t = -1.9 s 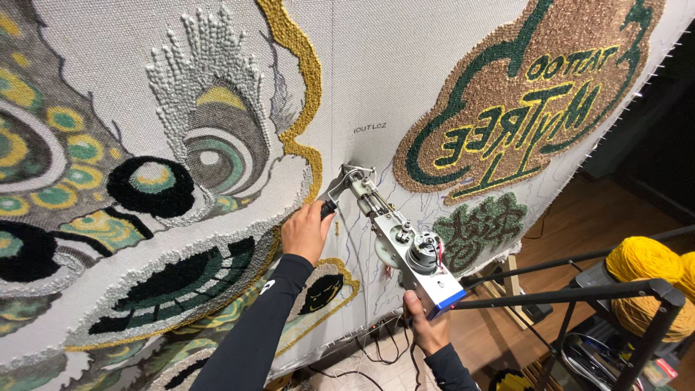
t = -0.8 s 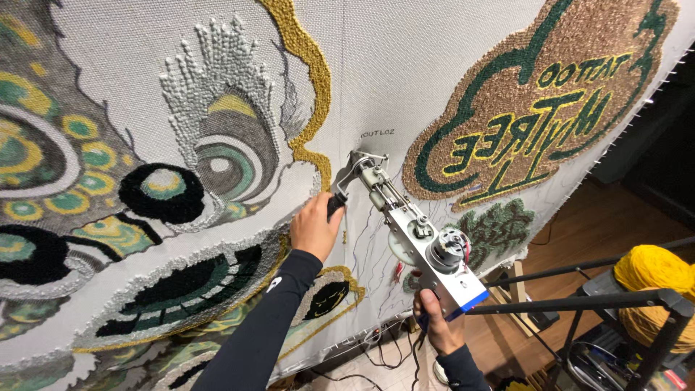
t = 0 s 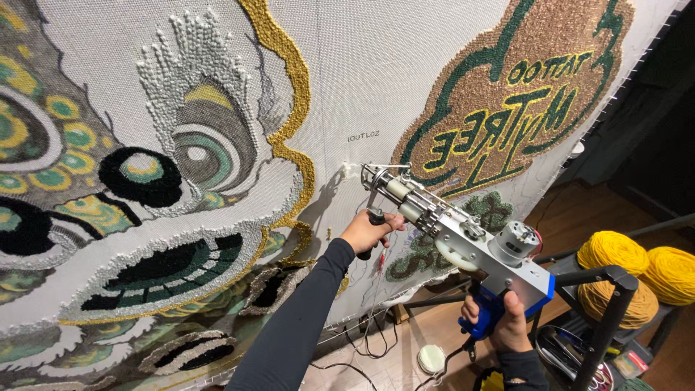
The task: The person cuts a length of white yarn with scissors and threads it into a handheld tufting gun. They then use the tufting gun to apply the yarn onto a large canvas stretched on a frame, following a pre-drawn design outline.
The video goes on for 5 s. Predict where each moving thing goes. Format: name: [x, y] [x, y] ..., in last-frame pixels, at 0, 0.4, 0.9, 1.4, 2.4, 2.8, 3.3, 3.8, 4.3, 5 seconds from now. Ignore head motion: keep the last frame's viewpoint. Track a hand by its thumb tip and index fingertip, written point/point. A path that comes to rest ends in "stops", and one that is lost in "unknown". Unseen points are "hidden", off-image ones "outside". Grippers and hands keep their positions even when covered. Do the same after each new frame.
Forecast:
silver and blue tufting gun: [476, 245] [492, 249] [506, 252] [481, 246] [475, 247] [471, 249] [483, 255] [538, 260] [555, 269] [480, 251]
left hand: [401, 219]/[401, 224] [408, 225]/[411, 225] [412, 231]/[413, 234] [458, 329]/[450, 310] [471, 352]/[465, 341] [469, 349]/[454, 337] [405, 238]/[398, 224] [449, 235]/[440, 234] [456, 260]/[451, 258] [406, 239]/[397, 241]
right hand: [513, 294]/[474, 282] [541, 297]/[489, 276] [557, 300]/[499, 280] [540, 286]/[476, 272] [537, 289]/[467, 277] [529, 288]/[463, 278] [542, 297]/[487, 290] [615, 318]/[535, 296] [638, 329]/[540, 303] [534, 296]/[481, 288]

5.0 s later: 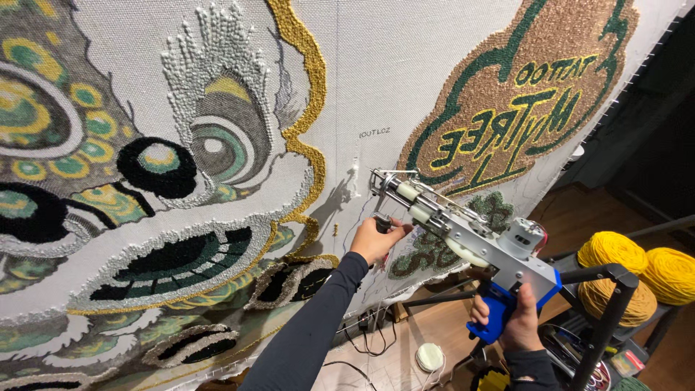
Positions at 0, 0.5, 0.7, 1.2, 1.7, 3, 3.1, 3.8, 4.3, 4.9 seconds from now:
silver and blue tufting gun: [480, 241] [455, 229] [440, 220] [411, 215] [413, 198] [520, 227] [518, 229] [419, 231] [331, 250] [324, 254]
small bunch of white yarn pieces: [355, 179] [355, 179] [355, 179] [355, 179] [355, 179] [355, 179] [355, 179] [355, 179] [358, 165] [368, 165]
left hand: [408, 229]/[399, 232] [392, 215]/[381, 219] [374, 210]/[361, 206] [334, 197]/[324, 193] [331, 182]/[322, 178] [426, 211]/[427, 211] [422, 218]/[426, 216] [344, 250]/[354, 254] [271, 276]/[284, 288] [263, 274]/[269, 300]
right hand: [532, 285]/[480, 278] [496, 268]/[455, 262] [469, 257]/[438, 252] [412, 255]/[408, 257] [418, 242]/[410, 245] [591, 278]/[511, 261] [589, 274]/[507, 263] [526, 230]/[467, 223] [361, 180]/[364, 176] [382, 160]/[381, 160]

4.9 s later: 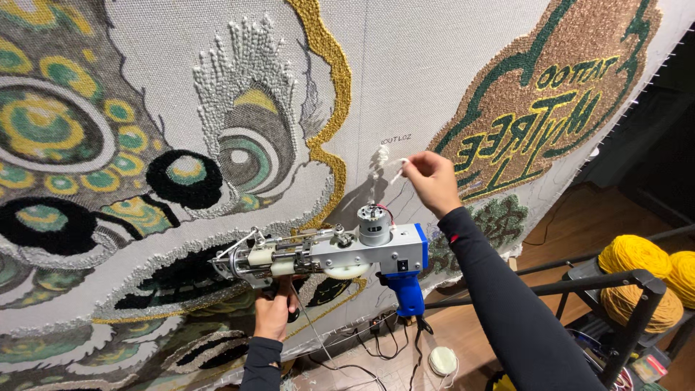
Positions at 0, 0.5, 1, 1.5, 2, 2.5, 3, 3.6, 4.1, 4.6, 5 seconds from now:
silver and blue tufting gun: [345, 257] [355, 254] [355, 258] [356, 260] [363, 262] [362, 268] [360, 269] [363, 281] [395, 264] [430, 231] [450, 222]
small bunch of white yarn pieces: [391, 168] [383, 157] [385, 160] [389, 158] [384, 163] [377, 180] [378, 181] [379, 202] hidden hidden hidden
left hand: [286, 276]/[291, 302] [296, 273]/[302, 285] [295, 271]/[300, 275] [296, 276]/[301, 287] [300, 274]/[304, 290] [298, 278]/[301, 297] [297, 278]/[301, 295] [297, 283]/[300, 296] [330, 270]/[337, 276] [365, 258]/[369, 256] [385, 258]/[391, 252]
right hand: [405, 164]/[404, 164] [386, 166]/[388, 163] [399, 165]/[401, 163] [407, 162]/[407, 161] [395, 158]/[396, 156] [383, 189]/[386, 189] [381, 190]/[386, 190] [385, 199]/[377, 201] [443, 234]/[427, 232] [487, 314]/[476, 306] [514, 310]/[502, 306]

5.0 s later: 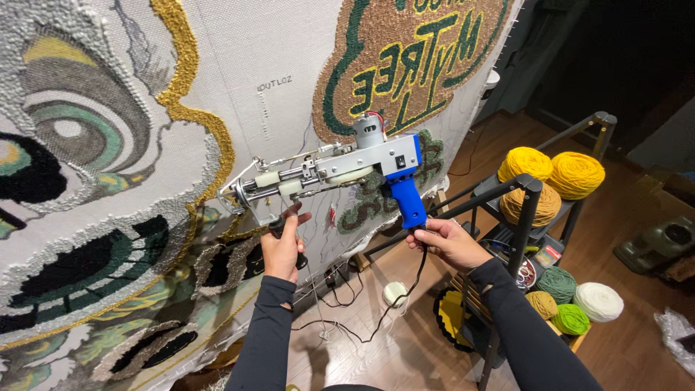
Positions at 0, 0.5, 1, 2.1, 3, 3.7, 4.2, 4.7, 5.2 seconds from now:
silver and blue tufting gun: [350, 165] [353, 159] [362, 162] [416, 210] [441, 224] [437, 230] [437, 225] [438, 218] [440, 218]
left hand: [292, 214]/[300, 208] [296, 214]/[302, 201] [300, 207]/[309, 201] [352, 244]/[350, 249] [343, 228]/[351, 232] [332, 235]/[341, 242] [328, 222]/[343, 233] [358, 233]/[354, 238] [360, 227]/[358, 236]
right hand: [420, 233]/[412, 233] [427, 231]/[419, 230] [432, 239]/[424, 233] [449, 238]/[444, 243] [475, 260]/[443, 263] [466, 263]/[443, 264] [466, 259]/[445, 262] [467, 250]/[444, 260] [467, 250]/[444, 260]

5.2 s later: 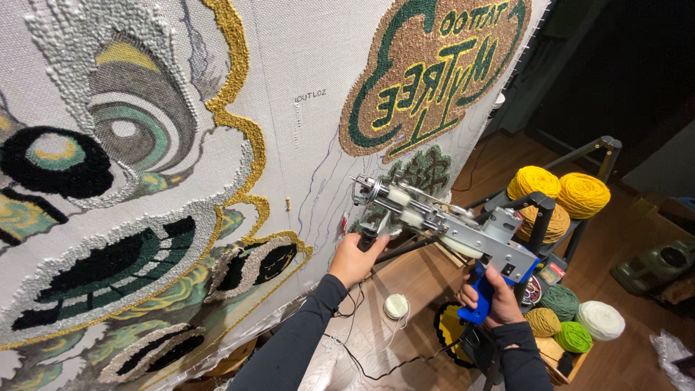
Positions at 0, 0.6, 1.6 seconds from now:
silver and blue tufting gun: [466, 235] [465, 234] [433, 249]
left hand: [386, 239]/[381, 249] [385, 239]/[381, 250] [371, 234]/[372, 245]
right hand: [492, 268]/[467, 277] [492, 269]/[468, 278] [463, 291]/[458, 290]

